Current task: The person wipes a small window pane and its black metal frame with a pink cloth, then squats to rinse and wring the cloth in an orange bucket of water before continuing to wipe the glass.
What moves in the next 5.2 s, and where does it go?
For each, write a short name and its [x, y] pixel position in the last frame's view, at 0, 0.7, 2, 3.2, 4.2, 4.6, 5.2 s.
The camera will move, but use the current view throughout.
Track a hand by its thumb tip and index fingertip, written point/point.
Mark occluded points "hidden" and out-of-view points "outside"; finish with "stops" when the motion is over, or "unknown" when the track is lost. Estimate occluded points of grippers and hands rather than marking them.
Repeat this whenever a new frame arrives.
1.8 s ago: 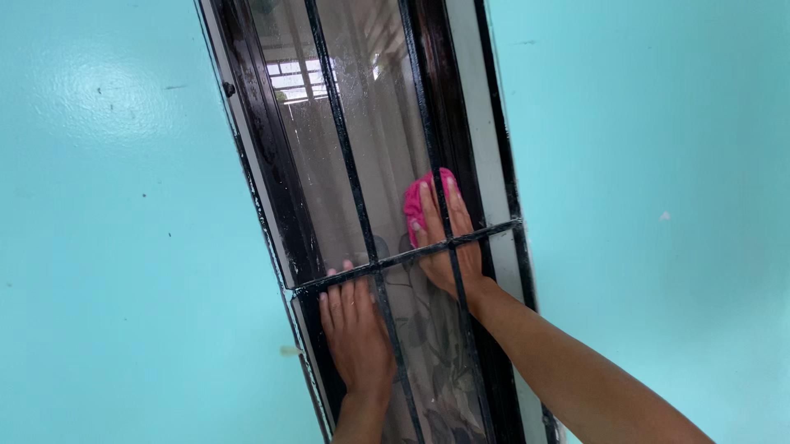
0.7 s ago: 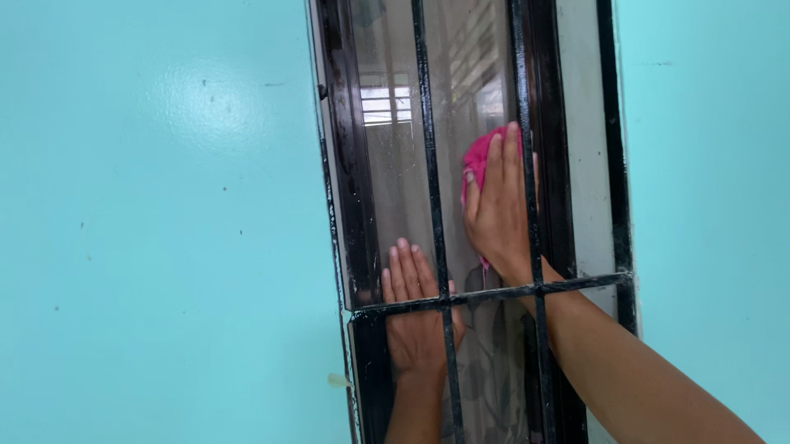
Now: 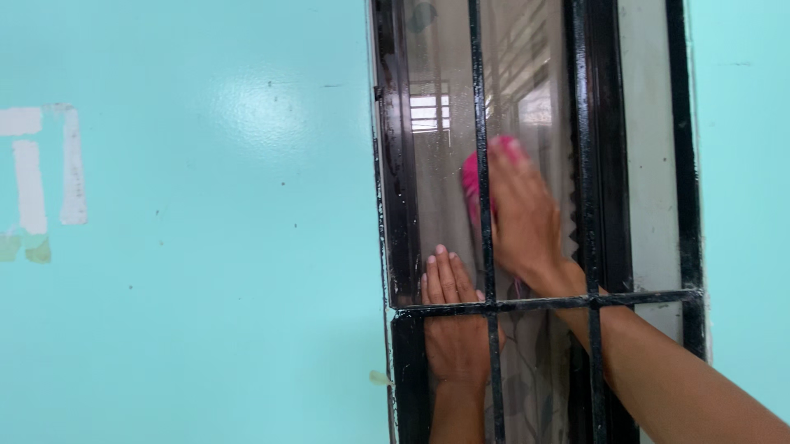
pink cloth: [484, 176] [457, 215] [470, 252] [500, 290] [481, 196] [459, 263] [417, 248]
left hand: [478, 294]/[449, 254] [471, 295]/[451, 265] [481, 294]/[454, 259] [481, 295]/[457, 257] [472, 300]/[459, 272] [488, 306]/[465, 269] [430, 268]/[410, 235]
right hand: [483, 197]/[495, 148] [465, 241]/[454, 199] [475, 286]/[460, 243] [498, 333]/[491, 278] [469, 209]/[483, 155] [463, 290]/[458, 240] [521, 280]/[538, 223]

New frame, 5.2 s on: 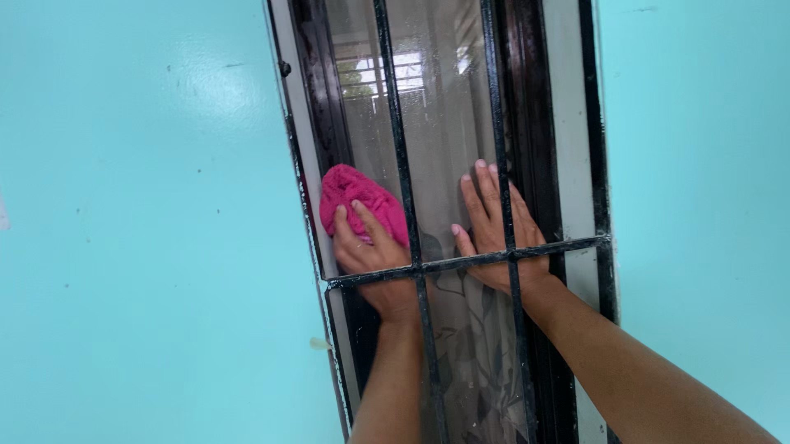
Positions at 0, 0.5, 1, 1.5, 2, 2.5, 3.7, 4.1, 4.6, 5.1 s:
pink cloth: [362, 207] [351, 135] [343, 115] [345, 137] [342, 120] [365, 179] [382, 250] [365, 181] [381, 306] [385, 294]
left hand: [376, 225]/[352, 196] [390, 162]/[358, 127] [378, 157]/[346, 115] [368, 177]/[346, 141] [365, 153]/[345, 120] [401, 207]/[369, 180] [411, 292]/[387, 253] [391, 237]/[370, 182] [397, 371]/[383, 309] [409, 341]/[387, 291]
right hand: [459, 229]/[470, 175] [454, 231]/[470, 174] [453, 239]/[466, 175] [450, 235]/[468, 175] [457, 229]/[467, 177] [459, 233]/[475, 174] [467, 237]/[471, 176] [466, 239]/[468, 177] [522, 312]/[525, 316] [464, 280]/[461, 263]

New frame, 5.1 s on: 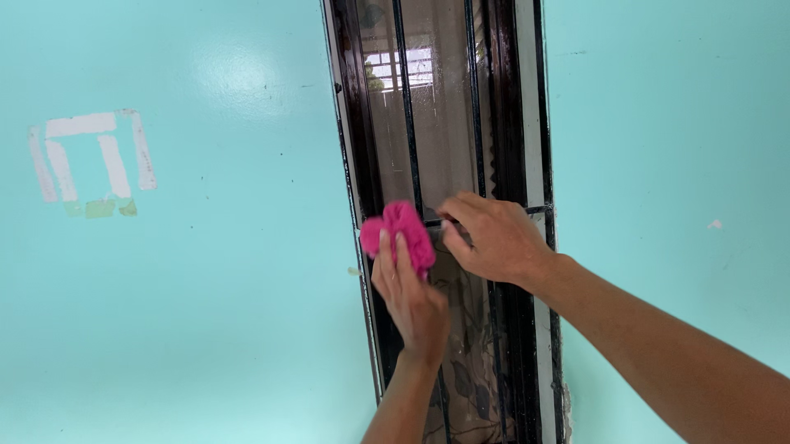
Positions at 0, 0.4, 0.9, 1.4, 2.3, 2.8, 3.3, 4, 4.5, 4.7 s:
pink cloth: [399, 237] [443, 178] [419, 196] [456, 210] [464, 125] [463, 112] [461, 85] [411, 113] [391, 17] [409, 114]
left hand: [413, 271]/[400, 233] [455, 217]/[439, 167] [409, 212]/[402, 186] [401, 207]/[398, 206] [416, 162]/[410, 191] [416, 166]/[409, 199] [416, 166]/[410, 199] [406, 193]/[390, 161] [404, 198]/[397, 176] [399, 197]/[388, 169]
right hand: [451, 227]/[450, 219] [463, 188]/[464, 166] [414, 209]/[425, 168] [465, 220]/[456, 191] [476, 134]/[488, 102] [471, 119]/[482, 97] [470, 88]/[482, 75] [413, 128]/[427, 90] [396, 40]/[407, 0] [404, 123]/[412, 100]

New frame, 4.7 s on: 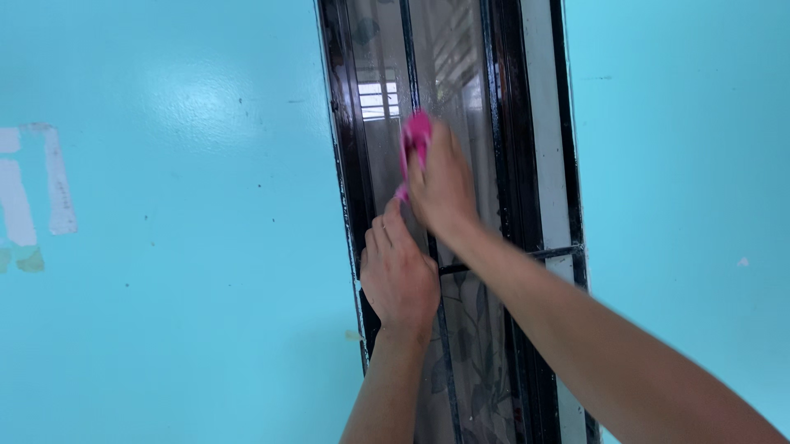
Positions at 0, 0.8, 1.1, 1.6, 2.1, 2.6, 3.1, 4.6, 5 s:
pink cloth: [416, 142] [451, 271] [425, 287] [398, 285] [347, 153] [441, 240] [455, 312] [401, 258] [368, 183]
left hand: [406, 239]/[394, 206] [371, 249]/[385, 224] [375, 258]/[386, 231] [347, 258]/[346, 222] [349, 259]/[343, 225] [370, 260]/[367, 234] [381, 266]/[384, 244] [402, 259]/[392, 229] [401, 259]/[391, 232]
right hand: [411, 152]/[420, 126] [397, 300]/[394, 263] [434, 289]/[416, 256] [403, 269]/[390, 257] [357, 144]/[354, 113] [459, 232]/[445, 198] [464, 300]/[458, 284] [366, 300]/[367, 257] [363, 215]/[369, 163]

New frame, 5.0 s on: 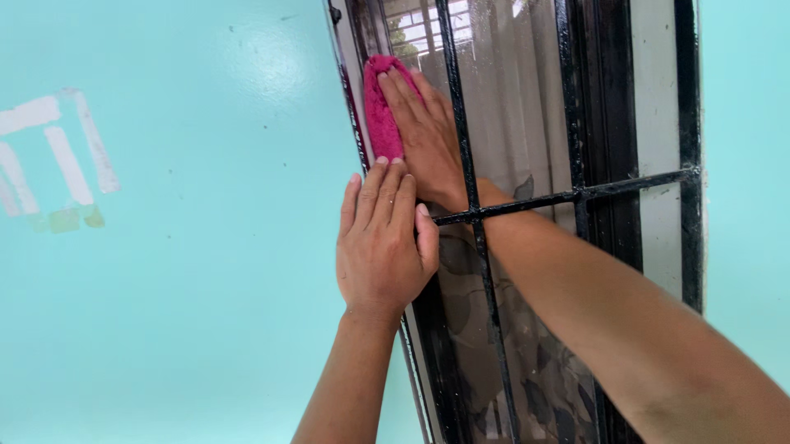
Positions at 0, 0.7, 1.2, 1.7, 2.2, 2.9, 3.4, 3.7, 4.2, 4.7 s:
pink cloth: [386, 109] [394, 114] [420, 193] [423, 310] [416, 125] [454, 107] [434, 111] [527, 46] [496, 44] [472, 151]
left hand: [418, 207]/[407, 172] [423, 205]/[413, 183] [419, 208]/[411, 188] [417, 205]/[410, 193] [423, 206]/[414, 194] [436, 199]/[426, 188] [431, 193]/[423, 183] [440, 186]/[434, 153] [419, 122]/[401, 73] [423, 106]/[400, 105]
right hand: [383, 150]/[385, 82] [390, 154]/[392, 97] [404, 257]/[400, 208] [413, 311]/[411, 259] [411, 162]/[422, 99] [458, 133]/[475, 70] [447, 146]/[453, 82] [504, 72]/[570, 13] [480, 80]/[525, 20] [480, 179]/[485, 117]

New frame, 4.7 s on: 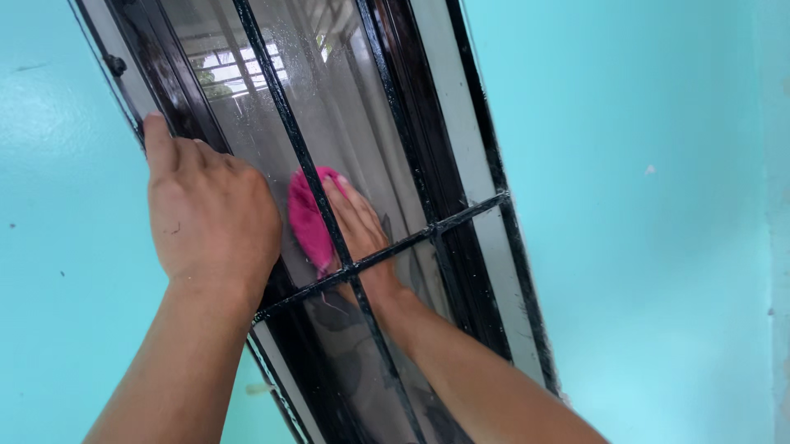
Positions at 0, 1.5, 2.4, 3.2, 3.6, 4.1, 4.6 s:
pink cloth: [315, 216] outside outside outside outside outside outside
left hand: [243, 181]/[213, 182] [732, 386]/[716, 370] outside outside outside outside outside
right hand: [330, 242]/[318, 180] [773, 359]/[752, 354] outside outside outside outside outside

